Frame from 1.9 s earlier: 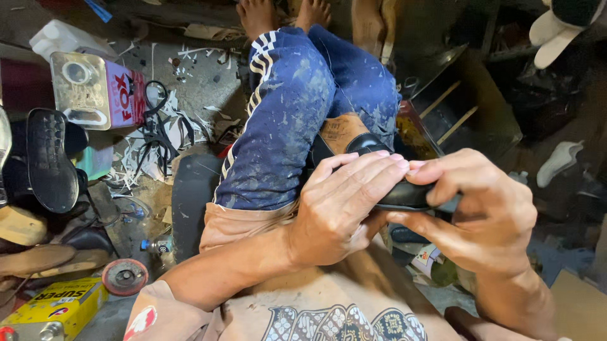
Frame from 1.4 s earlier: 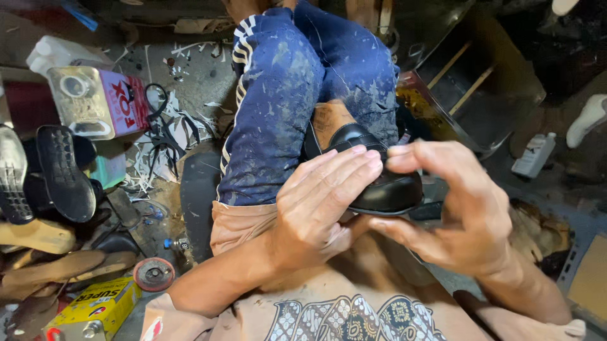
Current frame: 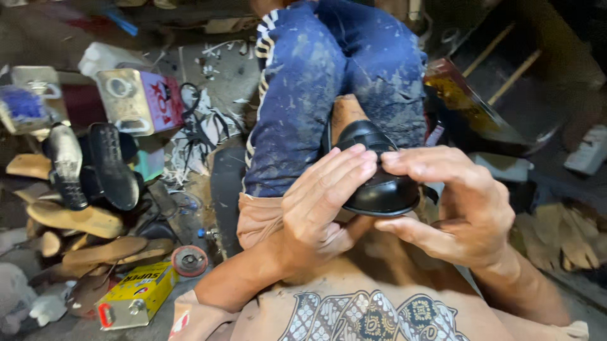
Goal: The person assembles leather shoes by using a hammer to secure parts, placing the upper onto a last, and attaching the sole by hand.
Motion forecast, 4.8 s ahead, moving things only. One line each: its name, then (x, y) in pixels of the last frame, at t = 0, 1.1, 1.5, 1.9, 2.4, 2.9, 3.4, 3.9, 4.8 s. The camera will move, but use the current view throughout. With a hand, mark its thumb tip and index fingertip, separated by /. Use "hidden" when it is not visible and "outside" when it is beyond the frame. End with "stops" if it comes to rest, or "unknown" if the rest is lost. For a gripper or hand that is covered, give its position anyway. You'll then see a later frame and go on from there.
black leather shoe upper on wooden last: (368, 156) (367, 163) (366, 162) (366, 168) (362, 167) (396, 110) (354, 123) (360, 119) (360, 107)
black rubber sole: (381, 213) (379, 219) (379, 217) (379, 223) (371, 224) (413, 144) (376, 140) (387, 185) (373, 142)
left hand: (379, 207)/(369, 167) (376, 219)/(365, 178) (380, 224)/(370, 179) (380, 231)/(371, 186) (373, 234)/(364, 187) (321, 199)/(302, 160) (349, 193)/(326, 149) (346, 189)/(323, 149) (350, 187)/(323, 153)
right hand: (381, 226)/(416, 170) (385, 242)/(427, 128) (401, 229)/(443, 141) (403, 235)/(447, 147) (390, 235)/(435, 143) (584, 103)/(488, 29) (364, 144)/(387, 75) (388, 215)/(396, 187) (361, 149)/(397, 73)

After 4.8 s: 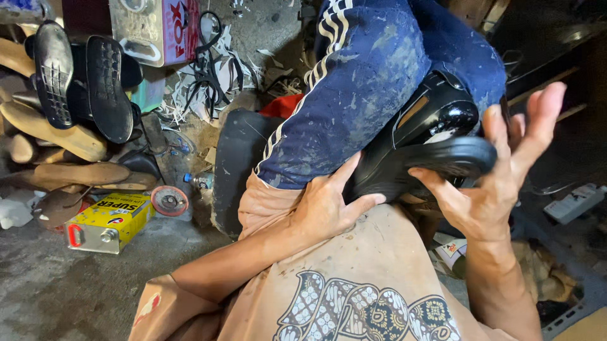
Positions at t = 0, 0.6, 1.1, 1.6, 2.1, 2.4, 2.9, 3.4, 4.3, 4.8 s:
black leather shoe upper on wooden last: (417, 118) (417, 129) (421, 140) (427, 137) (448, 121) (451, 117) (456, 112) (443, 197) (452, 175) (426, 148)
black rubber sole: (422, 166) (415, 171) (421, 199) (426, 182) (448, 165) (456, 157) (465, 149) (440, 232) (441, 208) (419, 189)
left hand: (377, 199)/(357, 151) (378, 204)/(357, 170) (401, 216)/(414, 192) (421, 197)/(416, 163) (460, 167)/(448, 145) (462, 160)/(454, 130) (460, 148)/(456, 121) (449, 258)/(451, 176) (373, 219)/(370, 131) (374, 205)/(368, 134)
right hand: (410, 170)/(493, 110) (402, 185)/(462, 118) (425, 223)/(432, 223) (422, 199)/(451, 170) (449, 176)/(469, 164) (449, 173)/(480, 156) (446, 175)/(481, 146) (430, 245)/(499, 181) (494, 187)/(551, 164) (470, 173)/(489, 124)

